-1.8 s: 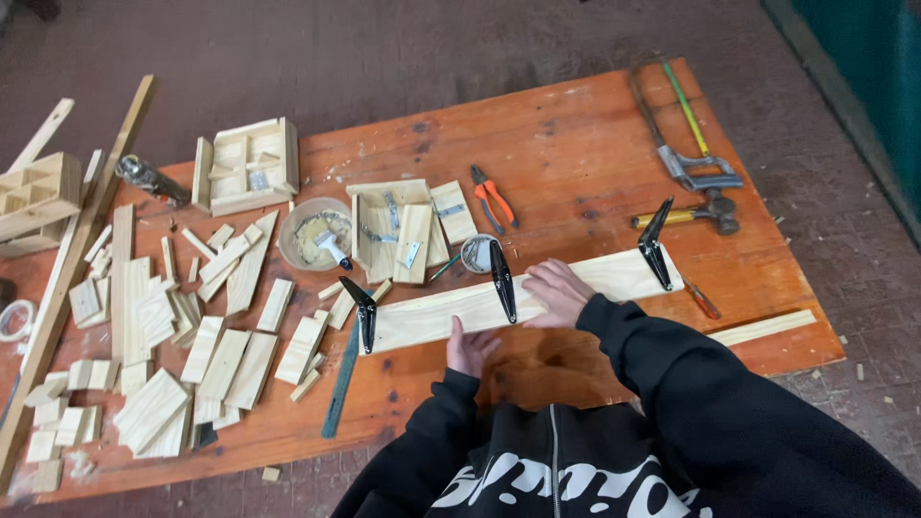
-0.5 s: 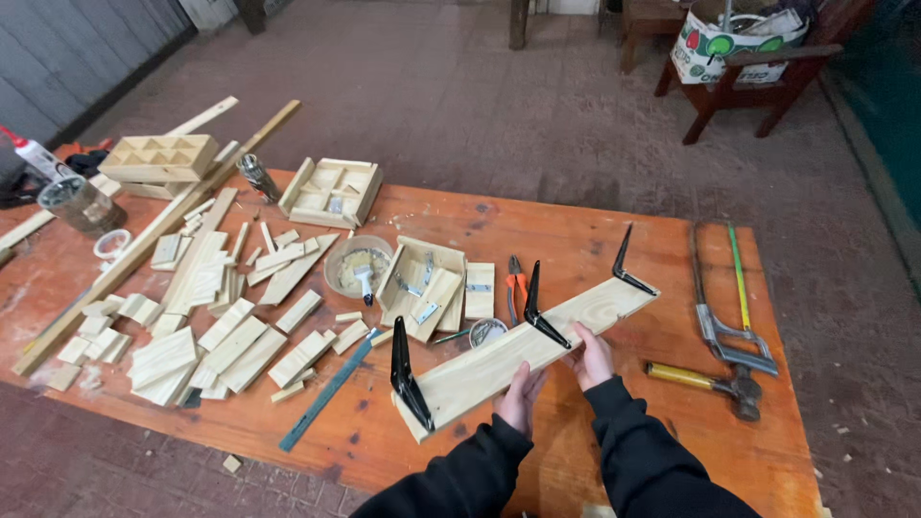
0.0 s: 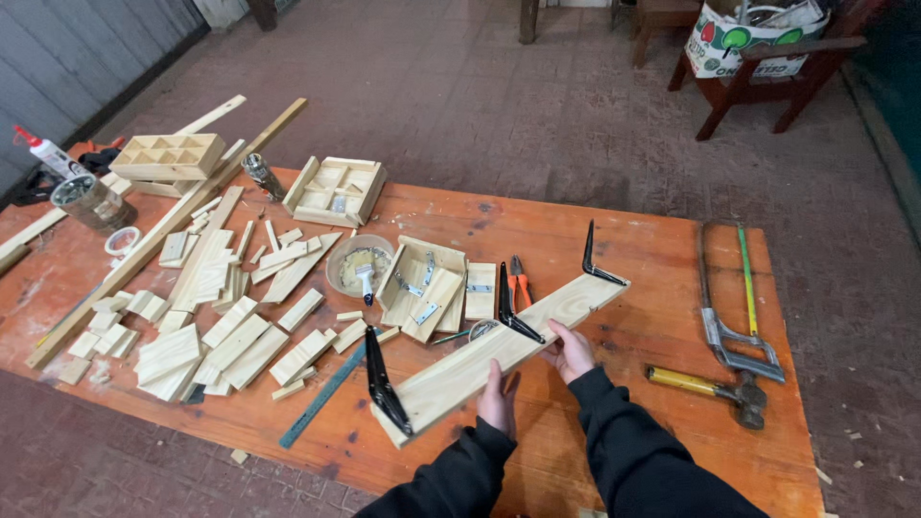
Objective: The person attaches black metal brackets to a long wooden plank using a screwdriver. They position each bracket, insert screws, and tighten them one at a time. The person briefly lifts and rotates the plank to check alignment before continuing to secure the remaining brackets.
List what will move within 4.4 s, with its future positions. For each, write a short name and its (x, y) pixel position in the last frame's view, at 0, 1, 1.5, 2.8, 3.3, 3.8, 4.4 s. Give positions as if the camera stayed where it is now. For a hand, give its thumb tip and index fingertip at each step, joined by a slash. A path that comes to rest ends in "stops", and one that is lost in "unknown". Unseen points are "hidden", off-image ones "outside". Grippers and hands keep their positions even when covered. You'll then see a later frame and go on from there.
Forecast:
wooden plank with black brackets: (504, 350) (496, 317) (479, 321) (517, 316) (512, 327) (511, 321) (529, 336)
left hand: (492, 362)/(503, 357) (413, 293)/(445, 284) (426, 274)/(461, 268) (461, 306)/(473, 297) (466, 315)/(471, 300) (469, 320)/(478, 306) (493, 333)/(511, 342)
right hand: (549, 321)/(549, 320) (558, 365)/(561, 367) (501, 379)/(489, 371) (596, 350)/(594, 351) (592, 354)/(587, 353) (592, 354)/(592, 350) (559, 352)/(556, 365)

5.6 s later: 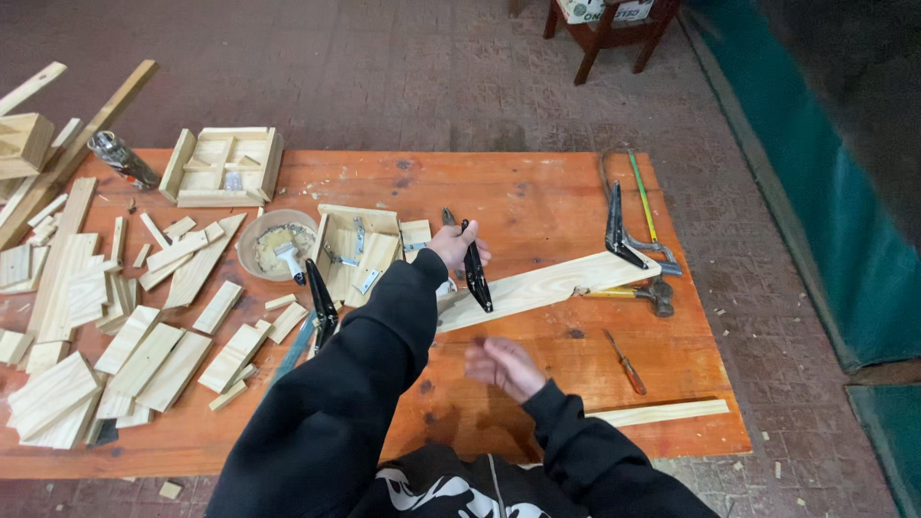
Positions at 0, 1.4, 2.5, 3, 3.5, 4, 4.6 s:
wooden plank with black brackets: (486, 299) (478, 306) (486, 288) (477, 293) (464, 319) (458, 375) (458, 365)
left hand: (474, 223)/(487, 248) (502, 233)/(494, 252) (499, 365)/(489, 374) (462, 289)/(463, 294) (443, 321)/(446, 321) (435, 375)/(441, 381) (431, 367)/(447, 390)
right hand: (486, 342)/(478, 342) (489, 274)/(509, 240) (490, 237)/(491, 242) (473, 243)/(474, 241) (503, 377)/(494, 378) (525, 377)/(527, 378) (519, 364)/(517, 376)

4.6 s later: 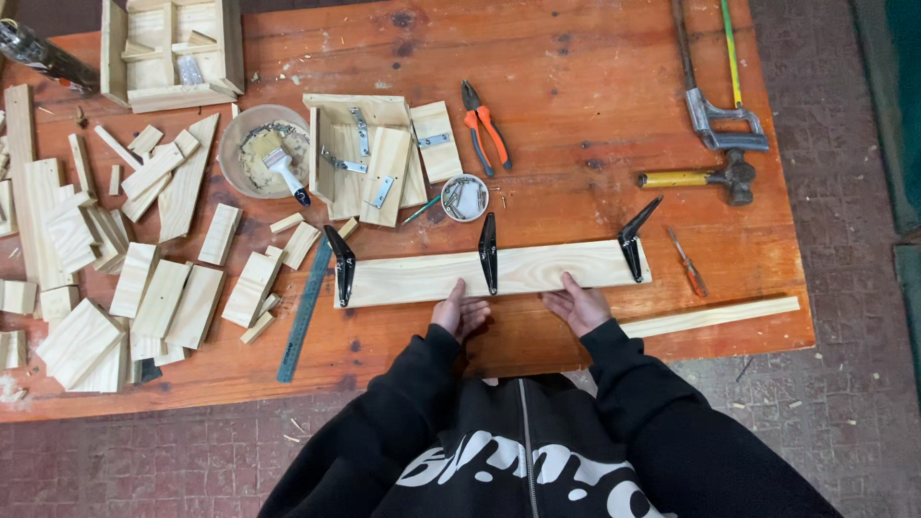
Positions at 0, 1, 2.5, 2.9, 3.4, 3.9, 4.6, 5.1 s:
red-handled screwdriver: (688, 266) (688, 266) (711, 266) (723, 268) (765, 267) (774, 266) (716, 261) (710, 256)
left hand: (463, 279)/(482, 298) (497, 304)/(496, 324) (630, 280)/(628, 236) (638, 278)/(630, 235) (654, 277)/(655, 261) (665, 272)/(667, 264) (653, 275)/(647, 271) (661, 272)/(657, 267)
right hand: (562, 271)/(558, 281) (518, 300)/(517, 307) (714, 276)/(722, 269) (717, 281)/(728, 273) (745, 265)/(753, 262) (748, 259)/(757, 257) (698, 264)/(709, 261) (696, 259)/(707, 256)

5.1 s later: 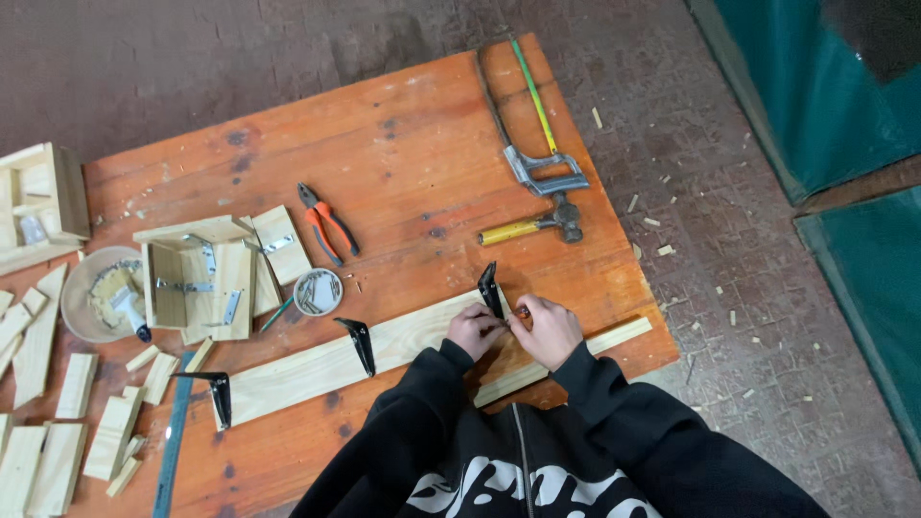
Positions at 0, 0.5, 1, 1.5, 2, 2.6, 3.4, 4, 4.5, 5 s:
red-handled screwdriver: (518, 314) (517, 317) hidden hidden hidden hidden hidden (554, 301) (544, 296) (544, 296)
small metal screw: hidden hidden hidden hidden hidden hidden hidden (476, 320) (461, 321) (412, 312)
left hand: (506, 327)/(501, 323) (506, 326)/(502, 321) (507, 328)/(498, 328) (509, 330)/(496, 330) (504, 331)/(494, 328) (507, 328)/(501, 325) (507, 328)/(502, 325) (492, 317)/(492, 310) (458, 322)/(454, 312) (408, 319)/(400, 314)
right hand: (511, 318)/(522, 312) (515, 322)/(529, 323) (506, 325)/(508, 325) (503, 326)/(507, 324) (508, 335)/(495, 326) (494, 340)/(507, 313) (497, 335)/(504, 321) (554, 313)/(563, 302) (462, 339)/(461, 331) (400, 313)/(400, 312)

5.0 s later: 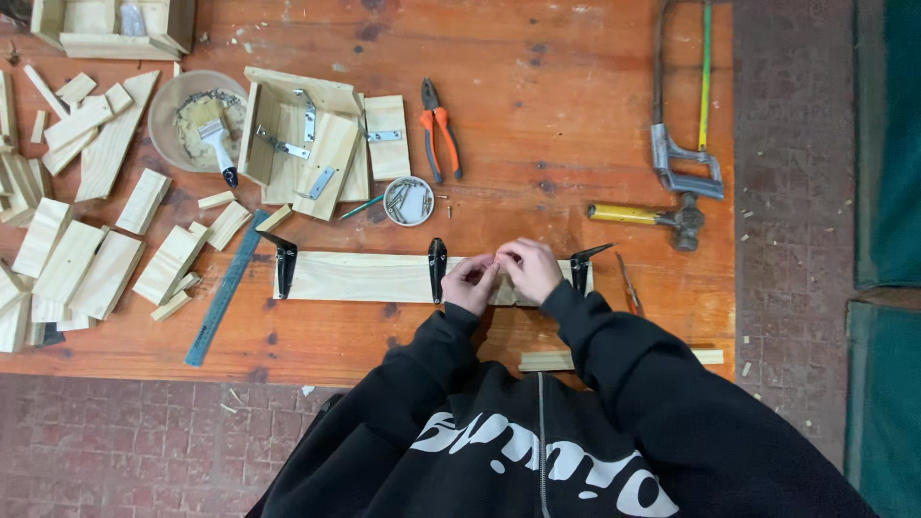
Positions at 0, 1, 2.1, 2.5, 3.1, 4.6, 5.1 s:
red-handled screwdriver: (630, 288) (630, 288) (658, 293) (626, 272) (615, 263) hidden (639, 289)
small metal screw: (498, 258) (465, 213) stops
left hand: (499, 264)/(493, 256) (528, 295)/(523, 289) (578, 274)/(575, 270) (577, 271)/(576, 268) (576, 272)/(578, 266) (576, 274)/(574, 269) (586, 272)/(584, 268)
right hand: (497, 256)/(497, 255) (533, 288)/(534, 282) (655, 291)/(663, 289) (621, 266)/(632, 270) (610, 257)/(630, 273) (599, 279)/(597, 269) (642, 294)/(653, 290)

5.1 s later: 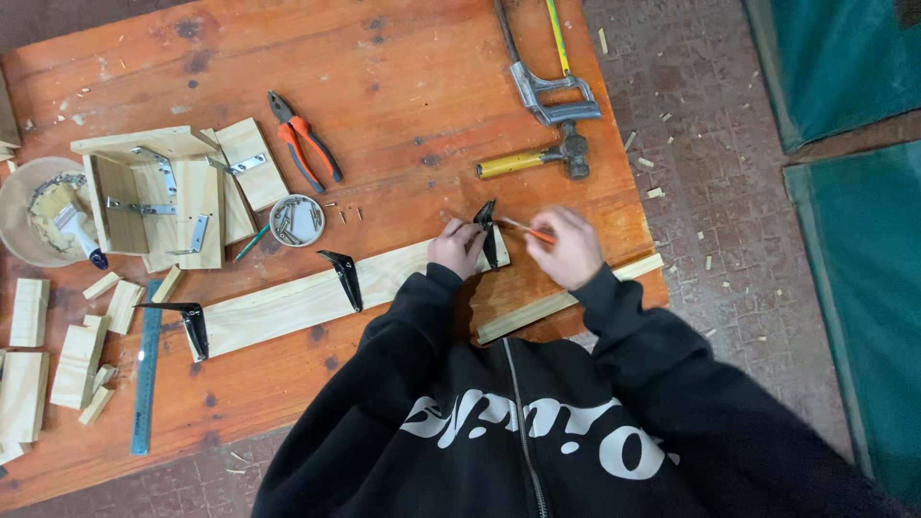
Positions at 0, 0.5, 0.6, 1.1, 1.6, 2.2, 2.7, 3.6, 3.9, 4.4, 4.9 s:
red-handled screwdriver: (531, 232) (530, 232) (525, 223) (522, 217) (522, 217) (522, 217) (522, 217) (521, 208) (517, 206) (504, 208) (495, 208)
small metal screw: hidden (456, 244) (442, 245) (397, 243) (365, 220) (362, 209) stops
left hand: (484, 231)/(481, 228) (469, 239)/(465, 238) (458, 237)/(454, 236) (399, 241)/(398, 242) (363, 240)/(372, 244) (389, 242)/(391, 252) (473, 240)/(469, 235) (491, 232)/(482, 221) stops
right hand: (529, 236)/(535, 230) (530, 248)/(537, 244) (521, 244)/(526, 238) (402, 245)/(395, 243) (365, 215)/(360, 215) (366, 207)/(362, 204) (527, 244)/(544, 228) (515, 207)/(522, 203) (504, 206)/(516, 202) (500, 214)/(508, 204) (504, 214)/(495, 209)

